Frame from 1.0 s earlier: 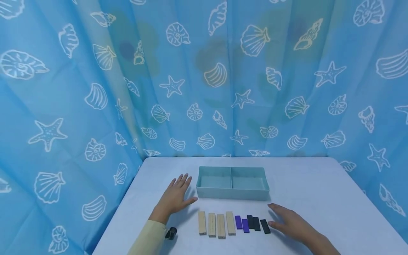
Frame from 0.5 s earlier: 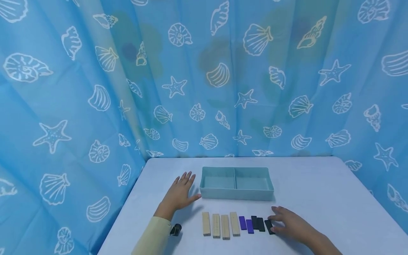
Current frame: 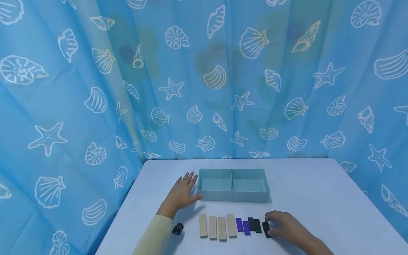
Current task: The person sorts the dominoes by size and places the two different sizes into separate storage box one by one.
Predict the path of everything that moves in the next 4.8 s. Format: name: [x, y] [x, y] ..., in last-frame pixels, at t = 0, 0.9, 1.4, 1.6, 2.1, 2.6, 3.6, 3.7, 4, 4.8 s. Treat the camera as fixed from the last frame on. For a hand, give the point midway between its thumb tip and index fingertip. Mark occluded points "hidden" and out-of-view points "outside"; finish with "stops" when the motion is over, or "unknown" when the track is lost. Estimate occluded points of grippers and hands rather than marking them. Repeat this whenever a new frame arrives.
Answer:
small black domino: [266, 229] [264, 228] [260, 213] [260, 208] [254, 188] [243, 177] [238, 180] [239, 181] [238, 181] [235, 183]
right hand: [266, 223] [264, 222] [260, 206] [259, 199] [254, 181] [244, 172] [240, 176] [240, 177] [240, 177] [238, 179]

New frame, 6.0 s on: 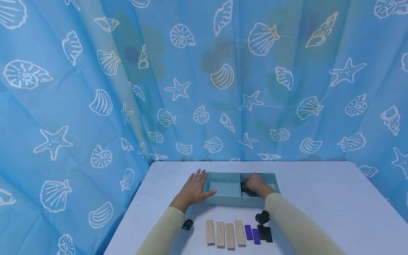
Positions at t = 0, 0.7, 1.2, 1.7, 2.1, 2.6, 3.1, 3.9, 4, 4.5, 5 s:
right hand: [246, 185] [245, 182] [247, 181] [250, 180] [256, 183] [264, 189] [270, 205] [267, 224] [267, 224] [266, 227] [267, 229]

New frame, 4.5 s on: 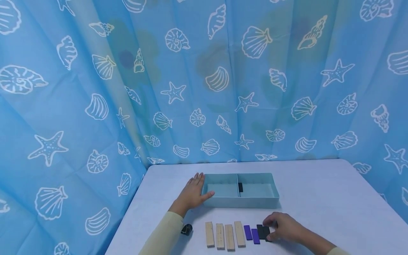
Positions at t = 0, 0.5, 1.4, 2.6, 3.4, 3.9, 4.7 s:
small black domino: [267, 234] [268, 234] [269, 232] [264, 218] [261, 207] [257, 196] [251, 185]
right hand: [264, 227] [266, 228] [265, 226] [264, 211] [261, 201] [257, 191] [254, 180]

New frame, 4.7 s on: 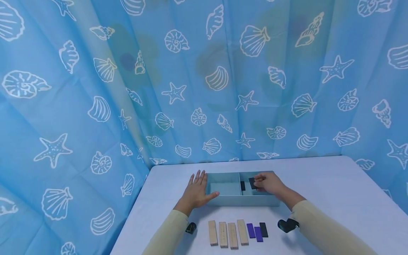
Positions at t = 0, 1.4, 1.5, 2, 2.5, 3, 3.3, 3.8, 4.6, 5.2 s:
right hand: [255, 179] [253, 182] [254, 182] [253, 182] [253, 182] [252, 183] [253, 182] [252, 181] [250, 181] [255, 188]

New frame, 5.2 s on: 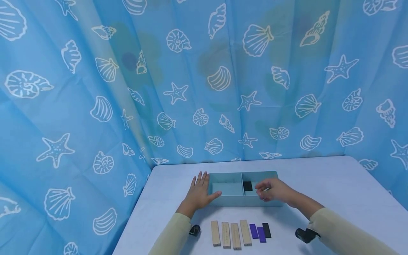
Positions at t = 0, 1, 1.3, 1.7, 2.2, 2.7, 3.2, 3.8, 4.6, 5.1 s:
small black domino: [266, 230] [266, 230] [266, 230] [266, 230] [267, 230] [266, 229] [263, 228] [262, 218] [261, 201] [260, 193]
right hand: [257, 189] [267, 218] [265, 220] [265, 223] [265, 226] [266, 225] [261, 223] [262, 212] [262, 196] [261, 188]

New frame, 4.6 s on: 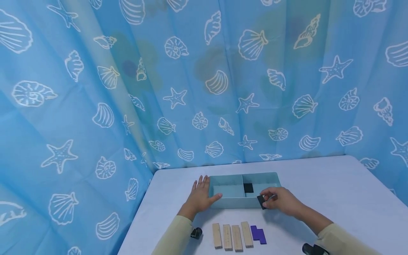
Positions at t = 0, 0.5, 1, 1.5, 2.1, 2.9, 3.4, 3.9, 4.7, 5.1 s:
small black domino: [262, 202] [261, 194] [260, 187] [260, 184] [258, 188] [257, 188] stops
right hand: [262, 197] [261, 189] [261, 183] stops

